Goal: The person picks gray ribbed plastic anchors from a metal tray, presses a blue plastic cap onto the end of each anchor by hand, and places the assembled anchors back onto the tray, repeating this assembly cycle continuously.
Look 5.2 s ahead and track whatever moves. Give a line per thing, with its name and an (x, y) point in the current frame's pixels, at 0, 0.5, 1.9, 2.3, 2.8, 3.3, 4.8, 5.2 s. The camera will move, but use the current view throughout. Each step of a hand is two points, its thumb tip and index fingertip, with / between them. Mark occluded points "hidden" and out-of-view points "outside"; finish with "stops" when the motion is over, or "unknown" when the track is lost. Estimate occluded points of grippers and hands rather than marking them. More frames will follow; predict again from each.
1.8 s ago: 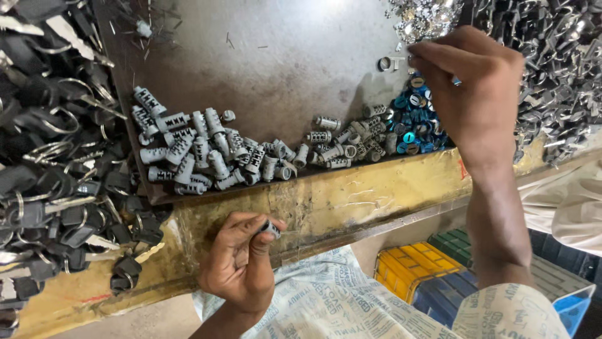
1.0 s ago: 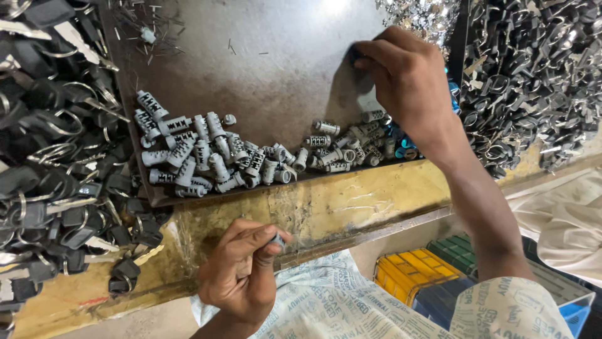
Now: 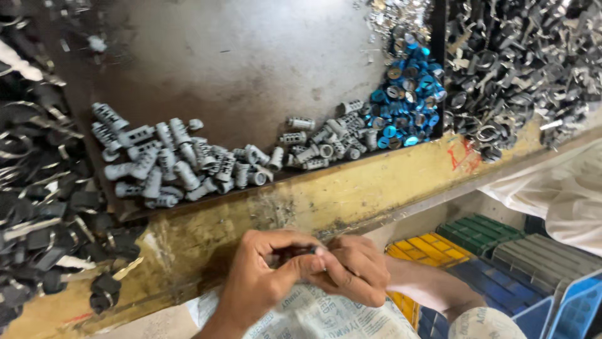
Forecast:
gray ribbed cylinder: (299, 251) (313, 225) (276, 241) (284, 228) (276, 207) hidden (282, 203) (282, 203)
blue cap: (310, 250) (317, 226) (283, 238) (288, 226) hidden hidden (293, 199) (293, 199)
black-headed keys on a ring: hidden hidden (312, 254) (300, 243) (302, 195) (295, 195) stops
small silver metal piece: hidden hidden hidden hidden hidden hidden (261, 220) (276, 216)
left hand: (327, 257)/(327, 248) (317, 227)/(313, 218) (282, 236)/(287, 225) (274, 237)/(281, 214) (290, 214)/(291, 188) (284, 219)/(291, 207) (253, 219)/(265, 220) (268, 222)/(275, 219)
right hand: (306, 265)/(320, 251) (471, 140)/(484, 121) (317, 232)/(327, 229) (301, 215)/(298, 212) (384, 42)/(394, 38) (320, 190)/(315, 185) (296, 183)/(292, 181) (290, 209)/(285, 213)

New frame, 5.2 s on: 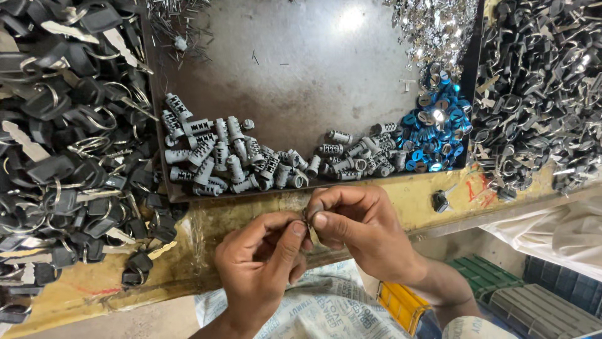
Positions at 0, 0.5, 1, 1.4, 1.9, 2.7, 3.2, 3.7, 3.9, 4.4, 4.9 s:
small silver metal piece: (307, 222) (308, 224) (276, 213) (282, 214) (278, 211) (304, 220) (305, 229) (302, 229) (305, 215) (295, 219) (303, 221)
left hand: (299, 227)/(304, 225) (300, 224)/(303, 226) (281, 219)/(283, 218) (286, 219)/(286, 216) (282, 216)/(284, 214) (293, 223)/(306, 221) (296, 232)/(308, 228) (289, 233)/(299, 225) (296, 226)/(300, 215) (292, 224)/(299, 221) (297, 223)/(307, 232)
right hand: (321, 217)/(315, 220) (318, 219)/(314, 220) (318, 58)/(308, 48) (302, 87)/(291, 75) (297, 83)/(288, 69) (309, 217)/(327, 213) (311, 228)/(328, 228) (306, 228)/(318, 227) (328, 222)/(316, 208) (351, 144)/(349, 130) (337, 173)/(337, 155)

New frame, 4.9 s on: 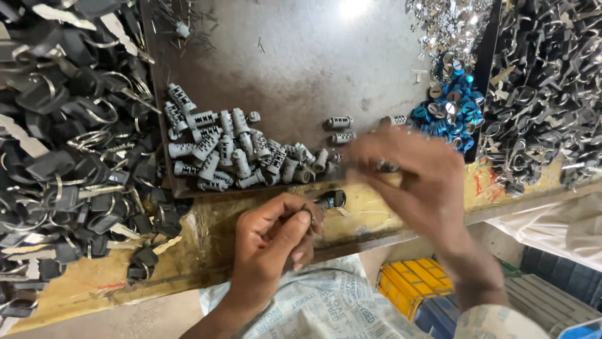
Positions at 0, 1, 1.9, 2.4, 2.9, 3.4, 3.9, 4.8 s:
gray ribbed cylinder: (320, 206) (320, 206) (320, 206) (320, 206) (320, 206) (320, 206) (320, 206) (326, 194)
gray ribbed cylinder: hidden (321, 212) (297, 216) (296, 215) (295, 211) (299, 244) (317, 251) (273, 223)
blue cap: hidden hidden hidden (350, 107) (330, 171) (307, 245) (323, 250) (278, 220)
left hand: (303, 217)/(313, 226) (312, 220)/(304, 220) (291, 216)/(291, 208) (297, 215)/(294, 207) (292, 209)/(293, 203) (312, 241)/(302, 236) (335, 249)/(340, 236) (281, 222)/(276, 207)
right hand: (345, 167)/(346, 148) (325, 225)/(326, 204) (447, 78)/(455, 66) (368, 116)/(357, 104) (360, 121)/(356, 110) (318, 258)/(314, 237) (324, 257)/(332, 254) (345, 224)/(345, 200)

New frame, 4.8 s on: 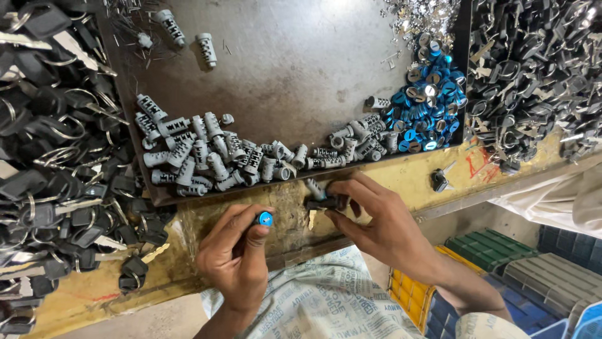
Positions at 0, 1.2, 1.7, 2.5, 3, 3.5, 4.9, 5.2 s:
gray ribbed cylinder: (314, 188) (315, 213) (320, 202) hidden hidden hidden hidden hidden
blue cap: (322, 198) (313, 233) (319, 216) hidden hidden hidden hidden hidden
black-headed keys on a ring: (325, 203) (305, 247) (313, 234) hidden hidden hidden hidden hidden
gray ribbed cylinder: (261, 222) (272, 236) (288, 230) hidden hidden hidden hidden hidden
blue cap: (265, 218) (278, 233) (293, 229) hidden hidden hidden hidden hidden
small silver metal piece: hidden hidden hidden hidden hidden hidden (285, 229) (272, 213)
left hand: (267, 220)/(263, 206) (278, 234)/(284, 221) (281, 233)/(289, 215) (282, 205)/(291, 204) (284, 202)/(287, 203) (280, 200)/(284, 207) (278, 229)/(283, 223) (277, 215)/(282, 216)
right hand: (336, 217)/(333, 193) (290, 235)/(314, 230) (308, 232)/(331, 224) outside outside outside (302, 212)/(284, 208) (296, 1)/outside

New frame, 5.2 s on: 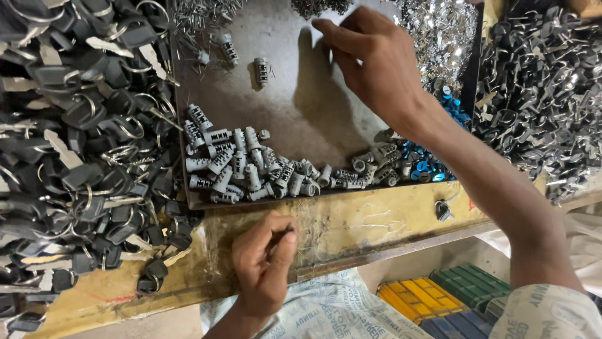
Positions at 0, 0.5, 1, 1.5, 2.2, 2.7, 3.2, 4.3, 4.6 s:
small silver metal piece: (291, 229) (297, 227) (303, 225) (300, 222) (322, 230) (321, 232) (302, 222) (304, 239) (308, 242)
left hand: (296, 231)/(300, 233) (306, 233)/(308, 236) (302, 233)/(306, 234) (295, 226)/(304, 225) (316, 233)/(317, 229) (314, 229)/(315, 229) (310, 227)/(309, 229) (291, 237)/(300, 234) (298, 244)/(305, 239)
right hand: (333, 41)/(314, 25) (342, 66)/(338, 60) (356, 53)/(352, 46) (352, 54)/(346, 53) (336, 228)/(330, 231) (331, 229)/(327, 226) (310, 105)/(296, 88) (305, 241)/(323, 235) (313, 238)/(329, 236)

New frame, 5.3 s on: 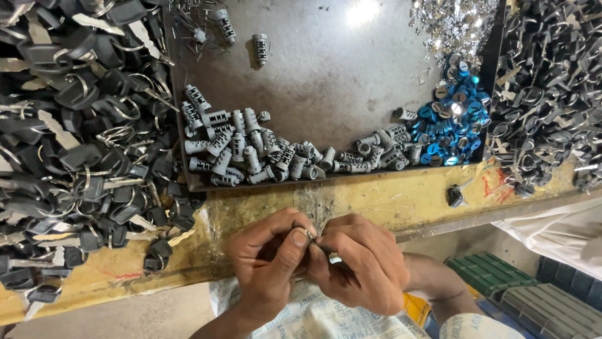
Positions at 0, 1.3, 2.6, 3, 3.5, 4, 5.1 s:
gray ribbed cylinder: (261, 49) (261, 49) (323, 218) (313, 213) (312, 214) (329, 223) hidden
small silver metal piece: (309, 235) (309, 220) hidden hidden hidden hidden hidden
left hand: (301, 234)/(310, 230) (303, 233)/(307, 224) (302, 215)/(310, 222) (300, 214)/(296, 218) (300, 216)/(294, 215) (331, 231)/(321, 220) (301, 217)/(300, 209)
right hand: (315, 233)/(327, 231) (322, 236)/(314, 215) (330, 224)/(323, 201) (322, 218)/(318, 197) (324, 221)/(321, 201) (329, 224)/(348, 211) (392, 85)/(388, 66)

